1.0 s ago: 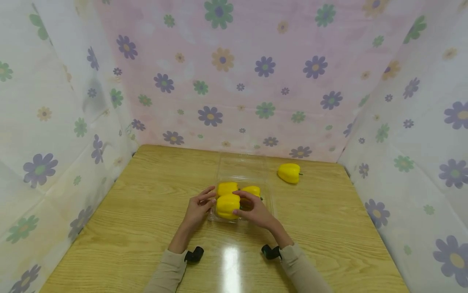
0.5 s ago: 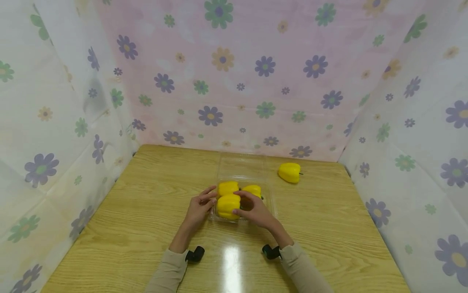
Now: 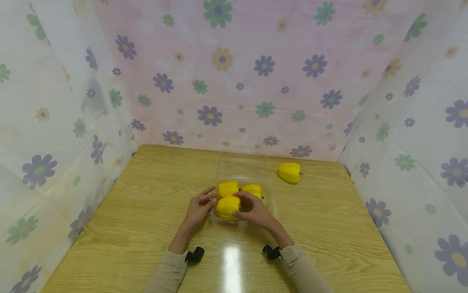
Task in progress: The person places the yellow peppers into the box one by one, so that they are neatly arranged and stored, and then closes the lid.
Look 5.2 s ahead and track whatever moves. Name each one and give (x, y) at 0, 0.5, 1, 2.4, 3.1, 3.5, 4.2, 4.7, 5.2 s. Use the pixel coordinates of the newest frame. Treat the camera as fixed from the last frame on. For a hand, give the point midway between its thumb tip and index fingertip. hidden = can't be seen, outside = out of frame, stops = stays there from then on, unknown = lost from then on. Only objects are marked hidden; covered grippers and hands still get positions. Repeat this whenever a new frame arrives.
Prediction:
right hand: (236, 205) (236, 206) (236, 207) (250, 195) (297, 184) (305, 186) (304, 177) (301, 171) (301, 170)

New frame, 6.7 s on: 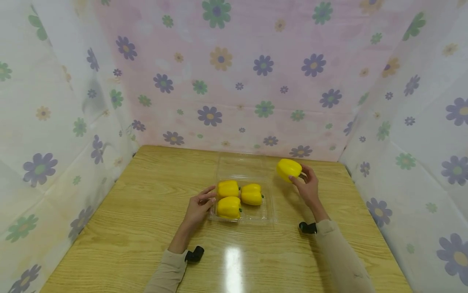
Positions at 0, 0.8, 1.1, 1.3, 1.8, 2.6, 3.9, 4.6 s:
yellow bell pepper: (289, 169) (281, 182) (275, 186) (270, 191) (263, 197) (259, 199) (256, 208) (255, 209)
right hand: (300, 171) (292, 183) (287, 187) (281, 191) (275, 196) (270, 197) (265, 204) (264, 207)

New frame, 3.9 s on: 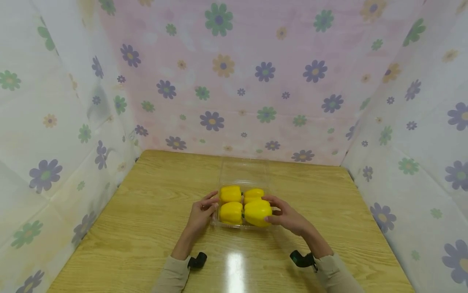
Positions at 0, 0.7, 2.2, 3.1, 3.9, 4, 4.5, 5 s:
right hand: (268, 209) (266, 212) (264, 213) (278, 198) (280, 184) (280, 183) stops

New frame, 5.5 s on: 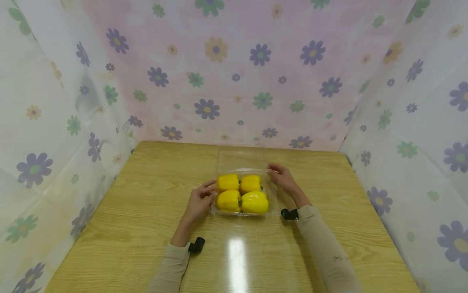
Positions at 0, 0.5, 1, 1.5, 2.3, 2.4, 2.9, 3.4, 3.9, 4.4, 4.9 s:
right hand: (274, 168) (274, 167) (275, 162) (275, 158) (276, 156) (276, 156) (277, 153) (277, 153) (278, 154) (278, 158) (279, 163)

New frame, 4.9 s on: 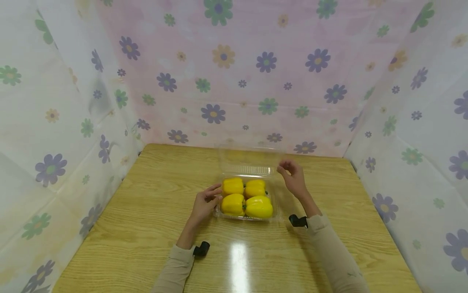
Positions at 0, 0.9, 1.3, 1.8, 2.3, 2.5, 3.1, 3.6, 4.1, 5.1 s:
left hand: (226, 195) (227, 196) (227, 196) (224, 190) (218, 183) (219, 185) (221, 191) (221, 195) (221, 200) (222, 202)
right hand: (283, 167) (289, 170) (290, 174) (288, 184) (287, 190) (285, 195) (283, 205) stops

